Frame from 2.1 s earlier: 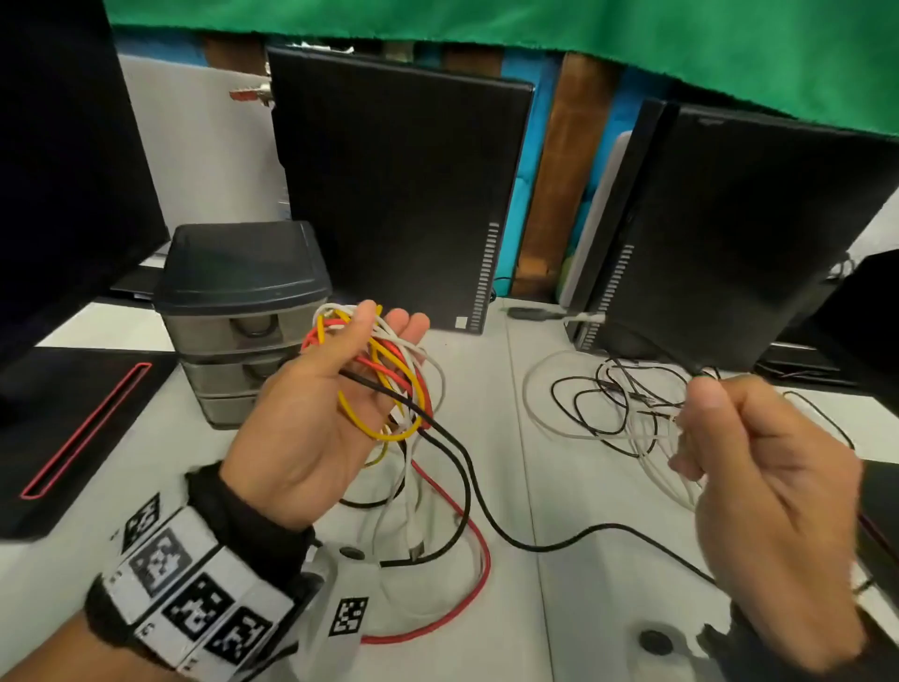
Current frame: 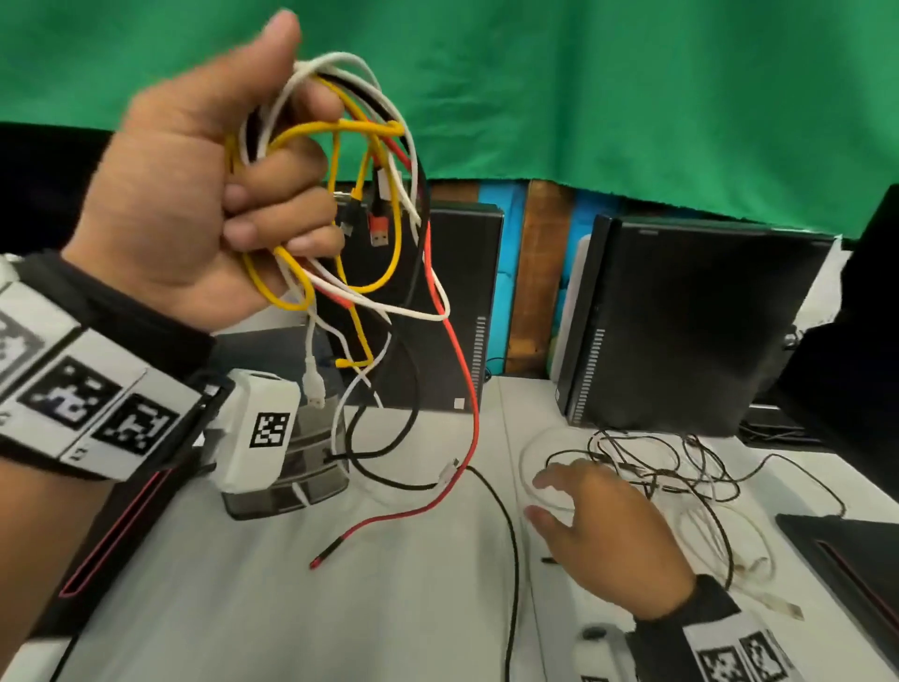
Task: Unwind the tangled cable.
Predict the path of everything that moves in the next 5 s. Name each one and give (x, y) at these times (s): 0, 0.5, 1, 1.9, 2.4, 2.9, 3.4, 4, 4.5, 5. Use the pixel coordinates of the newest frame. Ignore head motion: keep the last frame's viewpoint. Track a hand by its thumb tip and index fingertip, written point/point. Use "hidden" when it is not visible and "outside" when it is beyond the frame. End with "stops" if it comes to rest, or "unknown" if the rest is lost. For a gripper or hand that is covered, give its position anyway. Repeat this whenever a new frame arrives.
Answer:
black cable: hidden (432, 475) (523, 464) (457, 547) (488, 558) (537, 614) (533, 586) (547, 611) (482, 516) (491, 506)
red cable: hidden (499, 469) (464, 506) (421, 508) (417, 538) (397, 543) (413, 507) (417, 556) (425, 452) (404, 394)
yellow cable: hidden (402, 278) (358, 394) (363, 403) (368, 426) (304, 409) (318, 331) (397, 382) (377, 265) (357, 186)
white cable: hidden (409, 371) (358, 458) (320, 490) (318, 513) (280, 488) (291, 415) (341, 460) (335, 353) (323, 289)
white cable: hidden (459, 222) (413, 350) (399, 374) (403, 397) (350, 386) (349, 331) (404, 389) (391, 292) (386, 219)
right hand: (520, 499)/(522, 476) (469, 325)/(465, 352) (481, 288)/(469, 316) (445, 368)/(449, 301) (505, 336)/(503, 373) (700, 275)/(686, 274) outside/(425, 621) (582, 207)/(582, 229) (476, 585)/(457, 566) (358, 495)/(375, 456)

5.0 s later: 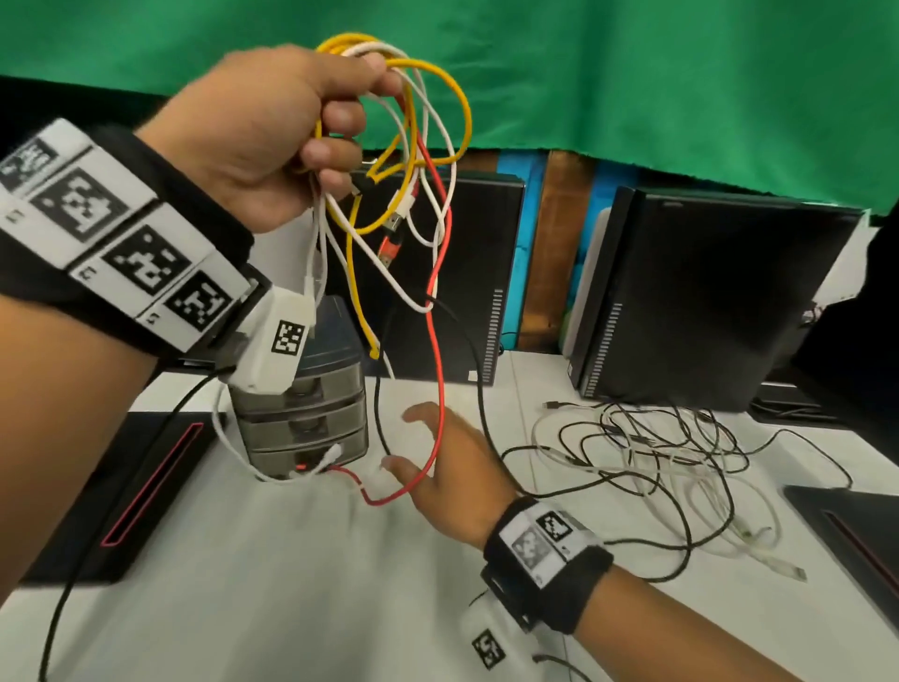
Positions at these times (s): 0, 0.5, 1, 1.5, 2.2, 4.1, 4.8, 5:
black cable: (513, 471) (614, 469) (603, 486) (598, 495) (484, 457) (600, 515) (479, 560) (540, 537)
red cable: (435, 359) (452, 401) (454, 334) (403, 369) (344, 449) (324, 459) (390, 475) (395, 477)
yellow cable: (393, 148) (317, 226) (256, 243) (193, 251) (219, 247) (244, 265) (342, 311) (350, 315)
white cable: (358, 253) (280, 319) (213, 343) (189, 346) (188, 354) (224, 379) (310, 403) (313, 406)
white cable: (421, 183) (351, 254) (291, 250) (239, 278) (261, 275) (284, 290) (368, 325) (379, 329)
left hand: (384, 63)/(402, 89) (308, 155)/(322, 186) (251, 182)/(262, 207) (183, 179)/(194, 208) (208, 175)/(229, 210) (224, 202)/(210, 219) (334, 251)/(359, 272) (345, 260)/(366, 278)
right hand: (384, 458)/(399, 422) (636, 405)/(632, 435) unknown

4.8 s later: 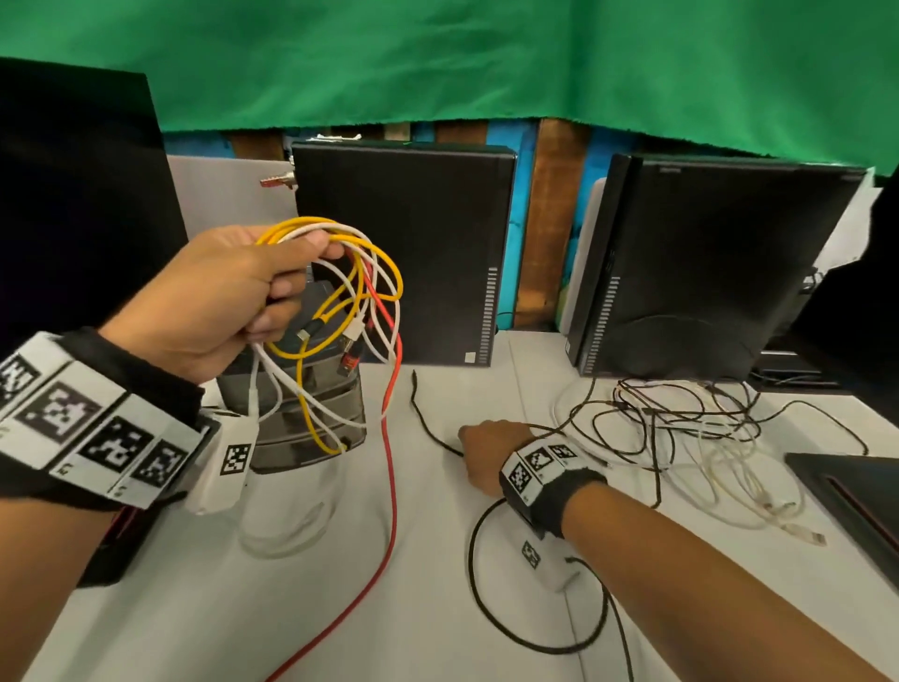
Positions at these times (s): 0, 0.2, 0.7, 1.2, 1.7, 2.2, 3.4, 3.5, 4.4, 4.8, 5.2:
black cable: (485, 541) (544, 517) (534, 519) stops
red cable: (389, 464) (389, 469) (531, 416) (519, 394) (505, 437) (586, 275) (534, 395) (537, 402) (495, 438) (500, 334) (527, 300)
yellow cable: (330, 295) (338, 300) (428, 171) (417, 390) (427, 405) (339, 385) (378, 361) (381, 360) (409, 445) (415, 162) (430, 86)
white cable: (302, 394) (305, 397) (422, 298) (431, 466) (413, 483) (328, 451) (389, 445) (392, 444) (416, 525) (418, 283) (439, 227)
white cable: (358, 309) (369, 313) (476, 199) (469, 374) (479, 395) (378, 368) (420, 352) (423, 351) (438, 436) (464, 181) (478, 100)
left hand: (317, 232)/(346, 254) (330, 241)/(353, 260) (379, 78)/(413, 105) (384, 344)/(419, 368) (408, 366)/(429, 395) (323, 329)/(349, 356) (328, 303)/(381, 325) (333, 307)/(386, 328) (372, 372)/(399, 434) (363, 63)/(423, 99) outside
right hand: (479, 459)/(477, 451) (541, 433)/(553, 431) (463, 343)/(458, 319) (497, 392)/(504, 389) (540, 355)/(534, 365) (718, 219)/(727, 231) (529, 418)/(559, 364) (531, 416)/(554, 373) (526, 463)/(512, 452) (449, 471)/(447, 453) (119, 643)/(197, 488)

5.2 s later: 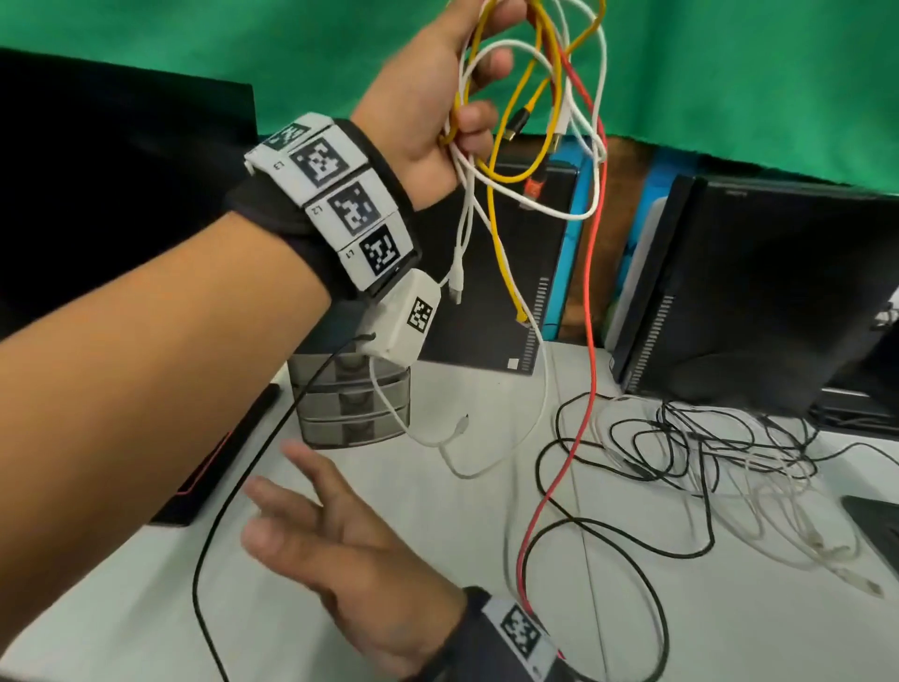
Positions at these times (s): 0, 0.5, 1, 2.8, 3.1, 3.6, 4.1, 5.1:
red cable: (587, 302) (527, 257) (542, 349) (763, 380) (746, 418) (731, 481) stops
yellow cable: (513, 105) (463, 145) (478, 327) (380, 393) (392, 386) (390, 395) (357, 421) (534, 353)
white cable: (506, 232) (467, 244) (464, 396) (384, 434) (406, 426) (425, 437) (411, 466) (412, 428)
white cable: (555, 120) (503, 172) (505, 329) (399, 376) (424, 362) (443, 378) (432, 427) (442, 372)
left hand: (480, 3)/(522, 29) (413, 76)/(460, 99) (421, 267)/(461, 287) (335, 340)/(356, 364) (346, 331)/(366, 358) (369, 337)/(375, 378) (393, 376)/(401, 407) (364, 345)/(396, 363)
right hand: (224, 549)/(275, 443) (477, 329)/(474, 324) (534, 434)/(530, 440) outside (808, 302)/(828, 294) (506, 350)/(495, 348) (448, 350)/(424, 345) (696, 257)/(683, 266)

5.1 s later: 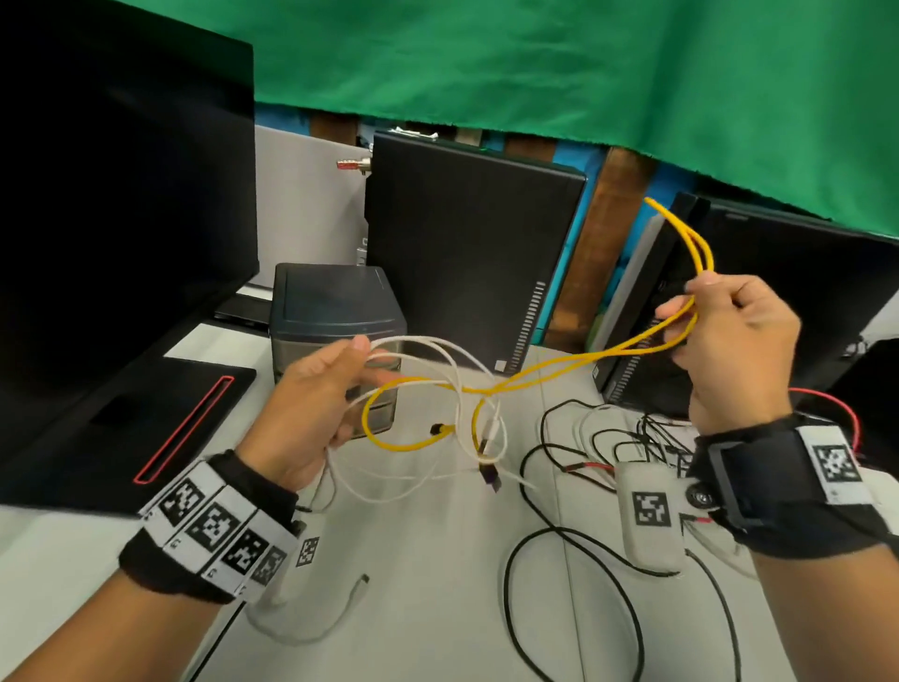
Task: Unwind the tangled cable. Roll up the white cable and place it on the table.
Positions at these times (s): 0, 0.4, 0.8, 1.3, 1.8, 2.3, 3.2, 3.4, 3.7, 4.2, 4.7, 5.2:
yellow cable: (562, 366) (623, 384) (679, 400) (742, 418) (745, 457) stops
white cable: (407, 429) (417, 410) (426, 390) (440, 362) (577, 384) (547, 370) (609, 363) (588, 390) (536, 422) (589, 505) (600, 515) (607, 606)
white cable: (442, 373) (444, 357) (445, 340) (446, 316) (630, 343) (694, 340) (701, 457) (702, 482) stops

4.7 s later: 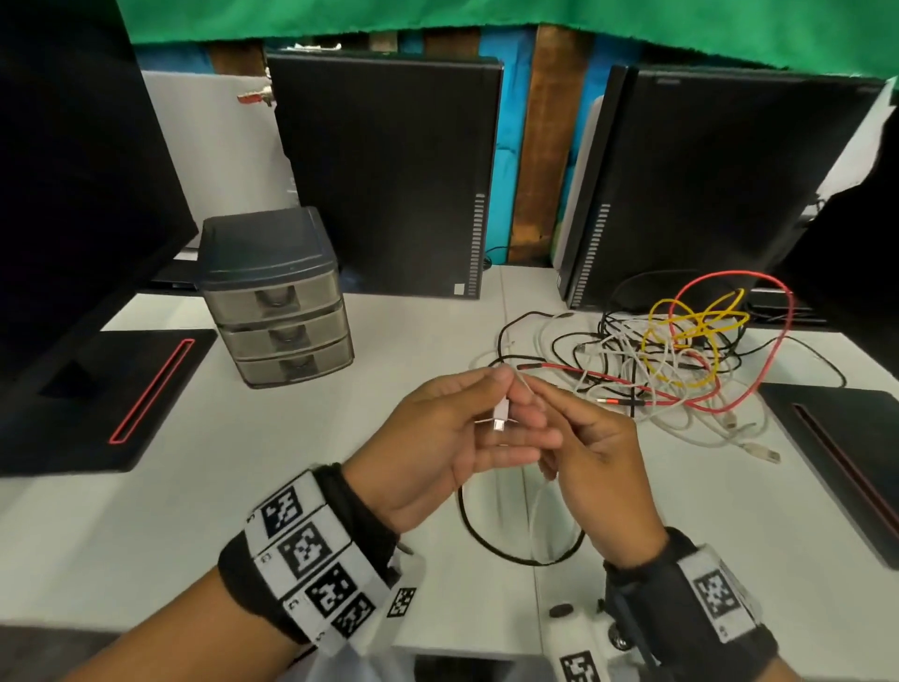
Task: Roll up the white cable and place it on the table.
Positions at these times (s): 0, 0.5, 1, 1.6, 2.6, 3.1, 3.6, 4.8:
white cable: (508, 401) (484, 469) (566, 531) (499, 380) (473, 423) (485, 492) (454, 400) (432, 374)
left hand: (509, 368)/(535, 404) (489, 369)/(533, 414) (537, 492)/(539, 559) (485, 368)/(504, 405) (466, 380)/(510, 397) (491, 430)/(501, 475) (441, 371)/(495, 368) (406, 340)/(417, 377)
right hand: (532, 401)/(516, 375) (484, 505)/(462, 529) (553, 539)/(553, 566) (488, 377)/(488, 407) (505, 451)/(475, 444) (519, 498)/(506, 516) (485, 475)/(476, 502) (628, 380)/(629, 368)

